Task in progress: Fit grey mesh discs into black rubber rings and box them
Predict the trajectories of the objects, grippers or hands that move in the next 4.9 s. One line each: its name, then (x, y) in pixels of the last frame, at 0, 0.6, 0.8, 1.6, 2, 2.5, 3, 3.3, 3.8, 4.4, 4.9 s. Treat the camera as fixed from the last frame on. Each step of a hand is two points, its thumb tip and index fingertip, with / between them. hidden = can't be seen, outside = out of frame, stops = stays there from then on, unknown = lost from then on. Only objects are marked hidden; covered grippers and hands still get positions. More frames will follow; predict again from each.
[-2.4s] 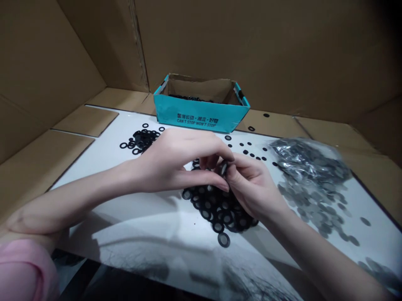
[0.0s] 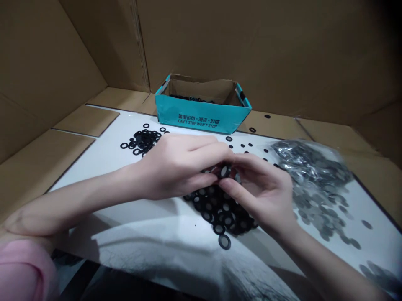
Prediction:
black rubber ring with mesh disc: (224, 171) (227, 163) (224, 168) (230, 174) (232, 168) (230, 170) (227, 169) (221, 176) (227, 167) (226, 162) (217, 172)
left hand: (214, 166)/(228, 169) (225, 173)/(230, 154) (228, 168)/(229, 173) (237, 175)/(235, 181) (231, 176)/(214, 181) (225, 174)/(212, 181) (224, 178)/(207, 178) (217, 182)/(200, 186) (221, 172)/(202, 181) (224, 168)/(210, 175) (214, 165)/(202, 174)
right hand: (215, 180)/(221, 167) (223, 174)/(227, 152) (222, 173)/(226, 156) (224, 179)/(221, 159) (229, 180)/(226, 157) (229, 177)/(236, 179) (229, 169)/(231, 175) (223, 181)/(225, 183) (226, 170)/(235, 179) (225, 165)/(229, 171) (215, 177)/(216, 180)

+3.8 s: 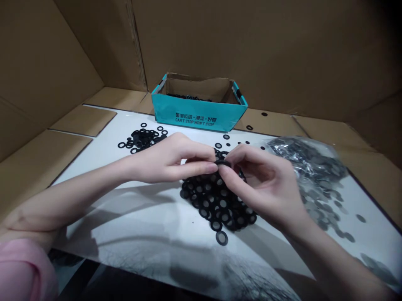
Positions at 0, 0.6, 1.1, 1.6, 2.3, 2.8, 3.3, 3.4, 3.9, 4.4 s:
black rubber ring with mesh disc: (222, 164) (221, 159) (212, 169) (220, 162) (219, 164) (221, 170) (232, 162) (227, 165) (223, 170) (219, 167)
left hand: (216, 168)/(198, 178) (219, 164)/(205, 172) (210, 162)/(198, 172) (214, 167)/(200, 176) (219, 164)/(210, 173) (225, 173)/(218, 174) (207, 157)/(216, 145) (208, 157)/(208, 150) (214, 177)/(213, 178) (213, 172)/(210, 174)
right hand: (222, 167)/(230, 176) (220, 161)/(224, 168) (211, 174)/(212, 176) (218, 165)/(225, 171) (215, 171)/(213, 158) (221, 176)/(214, 162) (228, 168)/(222, 157) (227, 170)/(223, 152) (228, 175)/(228, 177) (224, 173)/(223, 178)

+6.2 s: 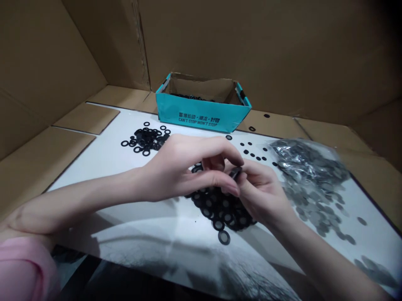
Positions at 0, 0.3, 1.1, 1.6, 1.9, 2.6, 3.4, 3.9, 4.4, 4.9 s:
black rubber ring: hidden hidden hidden hidden hidden hidden (149, 135) (150, 123) (164, 116) (167, 116)
left hand: (238, 186)/(237, 170) (244, 197)/(235, 178) (235, 191)/(229, 154) (157, 130)/(151, 128) (154, 141)/(155, 126) (153, 141)/(156, 133) (152, 135)/(152, 132) (153, 122)/(153, 124) (163, 117)/(166, 119) (166, 116)/(169, 118)
right hand: (233, 175)/(225, 186) (237, 180)/(222, 186) (230, 168)/(230, 175) (259, 165)/(271, 185) (223, 190)/(223, 161) (211, 203)/(208, 176) (304, 203)/(299, 190) (324, 215)/(320, 215) (316, 205)/(319, 209) (341, 208)/(341, 213)

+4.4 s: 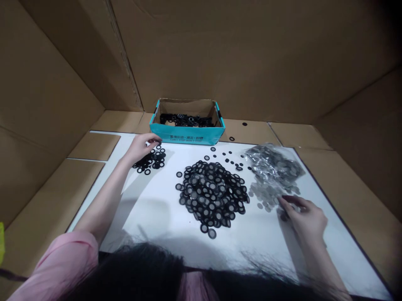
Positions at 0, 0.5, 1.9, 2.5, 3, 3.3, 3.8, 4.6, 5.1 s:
black rubber ring: (160, 141) (162, 141) (166, 147) (215, 160) (209, 148) (209, 151) (206, 151) (207, 150) (204, 153)
grey mesh disc: hidden (296, 196) (289, 192) (216, 164) (209, 151) (209, 151) (206, 151) (207, 148) (204, 152)
left hand: (159, 143)/(161, 143) (161, 142)/(163, 142) (169, 147)/(167, 147) (214, 161)/(208, 163) (210, 154)/(206, 152) (210, 152)/(205, 151) (208, 151)/(205, 150) (207, 148)/(202, 151) (204, 154)/(199, 155)
right hand: (281, 197)/(285, 200) (297, 198)/(299, 201) (288, 193)/(292, 195) (215, 167)/(219, 173) (209, 148)/(214, 161) (208, 151)/(210, 162) (203, 155)/(207, 163) (208, 154)/(213, 160) (208, 155)/(211, 162)

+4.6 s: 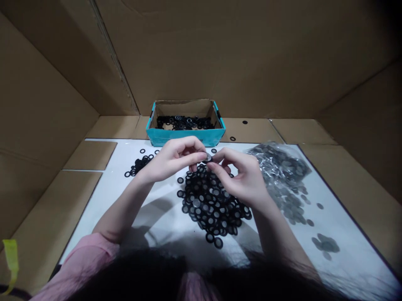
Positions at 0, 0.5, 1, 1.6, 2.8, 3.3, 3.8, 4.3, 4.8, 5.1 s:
left hand: (209, 157)/(204, 159) (206, 164)/(200, 164) (213, 158)/(205, 159) (211, 160)/(205, 161) (209, 165)/(202, 165) (206, 165)/(200, 167) (209, 160)/(205, 158) (211, 163)/(209, 155) (210, 158)/(202, 161) (217, 169)/(214, 150)
right hand: (210, 162)/(215, 169) (209, 163)/(214, 171) (212, 159)/(215, 169) (212, 157)/(218, 171) (208, 158)/(211, 169) (208, 159)/(211, 170) (213, 154)/(213, 164) (216, 151)/(211, 163) (213, 156)/(209, 164) (217, 151)/(211, 163)

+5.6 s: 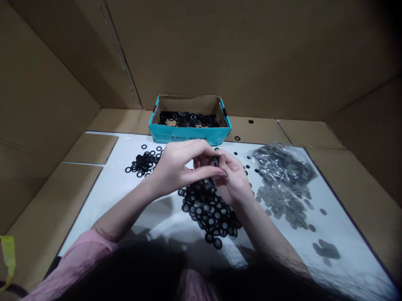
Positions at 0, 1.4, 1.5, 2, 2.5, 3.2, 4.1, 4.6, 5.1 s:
black rubber ring: hidden hidden hidden hidden (152, 150) (159, 147) (217, 165) (216, 164) (218, 169)
grey mesh disc: hidden hidden hidden hidden hidden (301, 197) (218, 169) (216, 165) (218, 169)
left hand: (227, 172)/(217, 162) (159, 156)/(156, 150) (157, 158)/(155, 152) (156, 154)/(155, 154) (155, 151)/(154, 152) (163, 147)/(160, 148) (216, 176)/(207, 168) (217, 169)/(209, 168) (220, 168)/(209, 174)
right hand: (222, 154)/(211, 166) (217, 184)/(210, 174) (222, 184)/(215, 172) (286, 202)/(291, 198) (299, 202)/(301, 200) (304, 197)/(308, 201) (223, 170)/(225, 169) (217, 164)/(214, 175) (220, 167)/(221, 181)

